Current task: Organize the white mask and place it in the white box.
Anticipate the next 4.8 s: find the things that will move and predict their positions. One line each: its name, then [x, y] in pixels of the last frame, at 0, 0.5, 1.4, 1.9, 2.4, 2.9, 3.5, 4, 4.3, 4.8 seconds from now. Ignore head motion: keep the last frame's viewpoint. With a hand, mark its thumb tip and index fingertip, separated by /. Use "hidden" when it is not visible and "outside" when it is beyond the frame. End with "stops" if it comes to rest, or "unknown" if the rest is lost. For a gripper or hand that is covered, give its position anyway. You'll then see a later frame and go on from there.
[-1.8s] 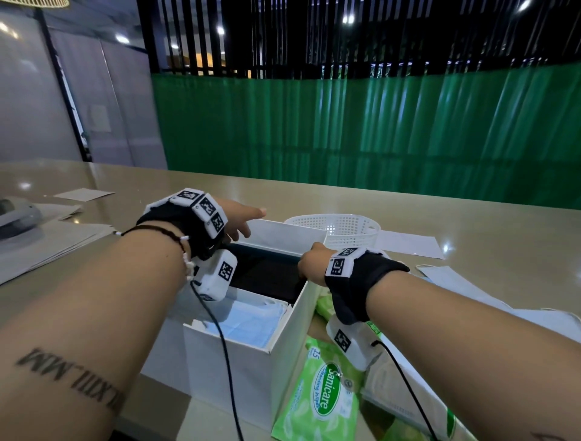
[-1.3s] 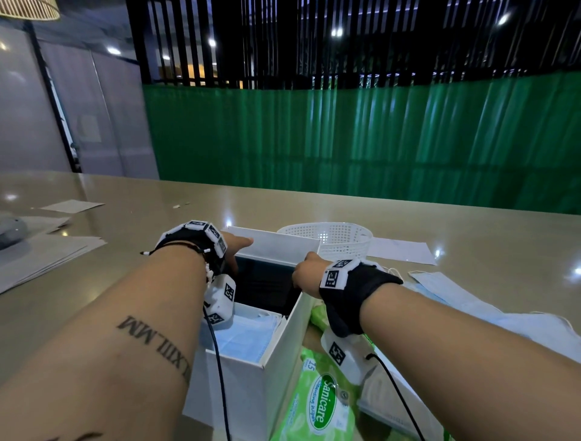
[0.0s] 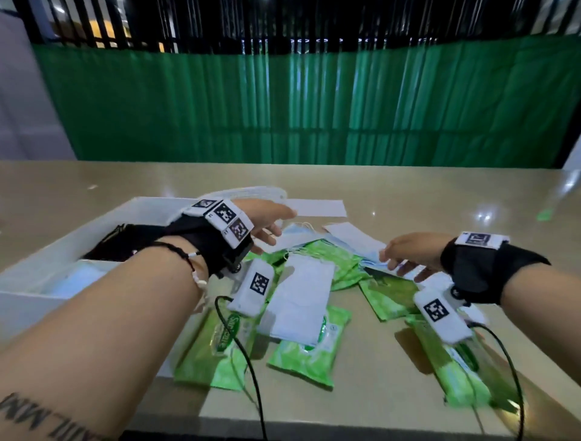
white face mask: [299, 296] [299, 296] [348, 291] [345, 291] [346, 325] [348, 305] [343, 298] [344, 227] [275, 194] [77, 212]
white face mask: [445, 293] [445, 293] [451, 294] [446, 259] [364, 281] [351, 292] [349, 295] [351, 225] [280, 190] [80, 206]
left hand: [294, 209]/[284, 214] [292, 283]/[265, 265] [334, 293]/[341, 292] [331, 289]/[341, 290] [326, 270]/[346, 279] [320, 258]/[342, 268] [327, 280]/[334, 288] [330, 209]/[335, 212] [246, 188]/[252, 187] [29, 216]/[38, 213]
right hand: [378, 256]/[381, 261] [423, 281]/[443, 289] [456, 318]/[474, 318] [462, 254]/[467, 256] [374, 271]/[373, 273] [370, 290]/[372, 297] [361, 300]/[370, 307] [364, 231]/[369, 244] [314, 198]/[308, 207] [189, 244]/[185, 243]

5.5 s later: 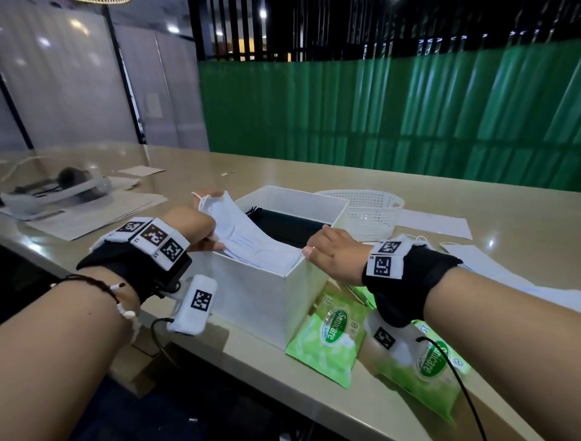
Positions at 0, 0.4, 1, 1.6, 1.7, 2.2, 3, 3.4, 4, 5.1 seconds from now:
white face mask: [247, 240] [257, 248] [254, 252] hidden hidden hidden hidden hidden hidden hidden
white face mask: [250, 237] [258, 246] [256, 250] [261, 250] stops
left hand: [208, 230]/[214, 208] [214, 236]/[228, 213] [209, 241]/[224, 226] [268, 312]/[268, 293] [265, 310]/[265, 294] [223, 267]/[218, 240] [243, 184]/[237, 231] [248, 222]/[233, 260] [242, 248]/[235, 250] [284, 249]/[268, 254]

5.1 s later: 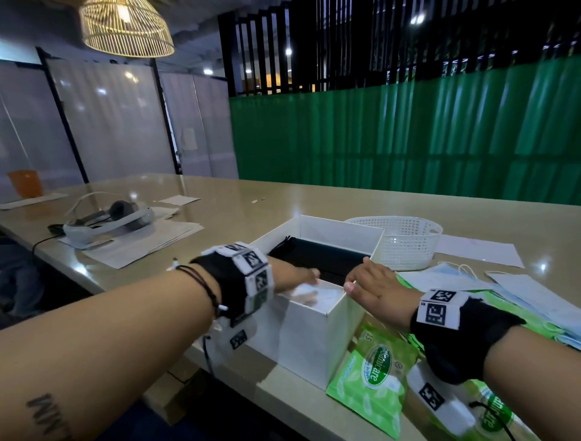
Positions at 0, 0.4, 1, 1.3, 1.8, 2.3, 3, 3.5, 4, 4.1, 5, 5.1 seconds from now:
white and pale blue face mask: hidden hidden hidden outside outside outside [522, 288] [515, 311] [483, 368] [485, 372] [486, 387] [484, 388]
white and pale blue face mask: hidden hidden hidden outside outside outside outside outside [565, 298] [528, 306] [470, 371] [469, 373]
left hand: [322, 283]/[304, 286] [273, 274]/[254, 284] [419, 261]/[407, 269] [547, 268]/[535, 275] outside/[579, 336] outside [481, 244]/[474, 230] [460, 259]/[464, 248] [422, 313]/[437, 323] [416, 307]/[443, 327] [411, 301]/[439, 324] [411, 302]/[439, 325]
right hand: [338, 282]/[341, 287] [343, 282]/[339, 285] [432, 309]/[422, 284] outside outside outside outside outside outside [559, 301]/outside [506, 384]/[514, 364] [506, 384]/[520, 376]

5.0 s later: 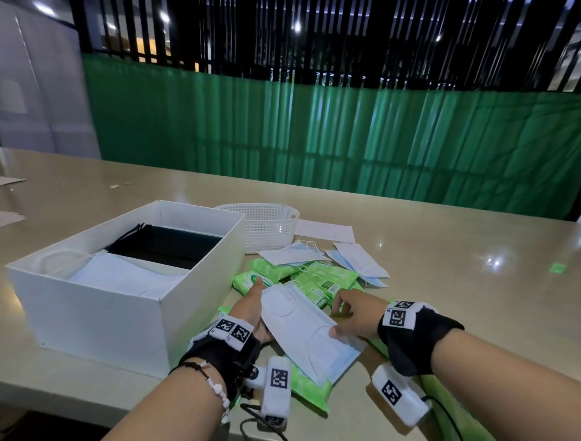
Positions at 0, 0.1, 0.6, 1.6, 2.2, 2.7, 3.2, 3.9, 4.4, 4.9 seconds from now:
white and pale blue face mask: [313, 338] [312, 340] [314, 338] [319, 332] [318, 335] [320, 324] [183, 205] [124, 265] [132, 283] hidden
white and pale blue face mask: [308, 329] [307, 330] [310, 328] [320, 326] [319, 330] [320, 318] [189, 199] [134, 260] [142, 275] [138, 273]
left hand: [263, 278]/[286, 295] [263, 279]/[286, 296] [268, 283]/[283, 295] [276, 311]/[280, 296] [279, 308]/[281, 296] [271, 302]/[280, 278] [115, 195]/[166, 173] [55, 246]/[106, 230] [79, 269]/[101, 251] [148, 292]/[135, 302]
right hand: [326, 332]/[334, 316] [326, 332]/[335, 324] [331, 329]/[345, 317] [341, 321]/[355, 318] [336, 330]/[349, 323] [337, 315]/[337, 297] [270, 230]/[267, 217] [179, 275]/[186, 285] [177, 275]/[187, 279] [183, 273]/[185, 277]

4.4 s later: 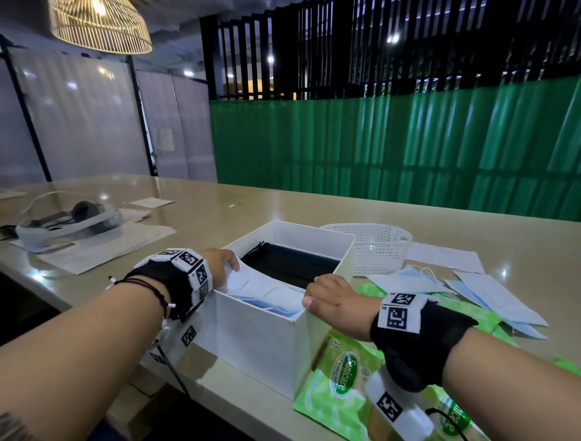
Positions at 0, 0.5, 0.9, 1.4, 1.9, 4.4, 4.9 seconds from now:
white and pale blue face mask: [265, 289] [269, 289] [284, 297] [270, 293] stops
small bunch of white face masks: [409, 282] [409, 282] [409, 282] [409, 282] [409, 282] hidden [419, 246]
left hand: [222, 279]/[236, 265] [282, 309]/[267, 316] [288, 304]/[270, 306] [260, 270]/[238, 299] [282, 266]/[248, 306] unknown
right hand: [303, 295]/[307, 298] [308, 294]/[307, 297] [308, 297]/[307, 295] [308, 293]/[304, 298] [300, 298]/[302, 297] [459, 330]/[453, 311] [461, 329]/[455, 310]

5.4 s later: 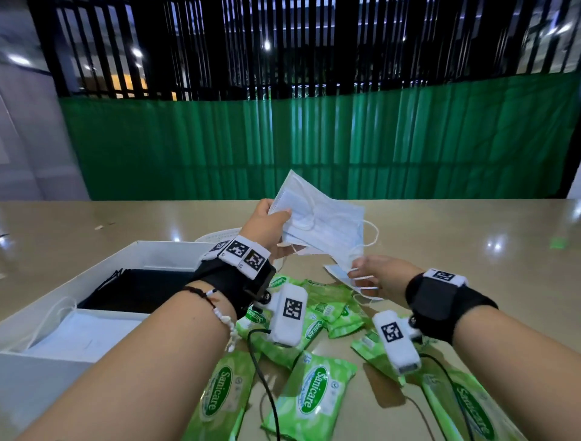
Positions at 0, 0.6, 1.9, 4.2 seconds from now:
small bunch of white face masks: [320, 220] [318, 310] [329, 315] [323, 316]
left hand: [289, 213]/[288, 210] [287, 307]/[290, 311] [290, 329]/[290, 321] [290, 330]/[284, 311]
right hand: [352, 269]/[350, 269] [373, 322]/[383, 329] [364, 310]/[371, 302] [362, 315]/[357, 314]

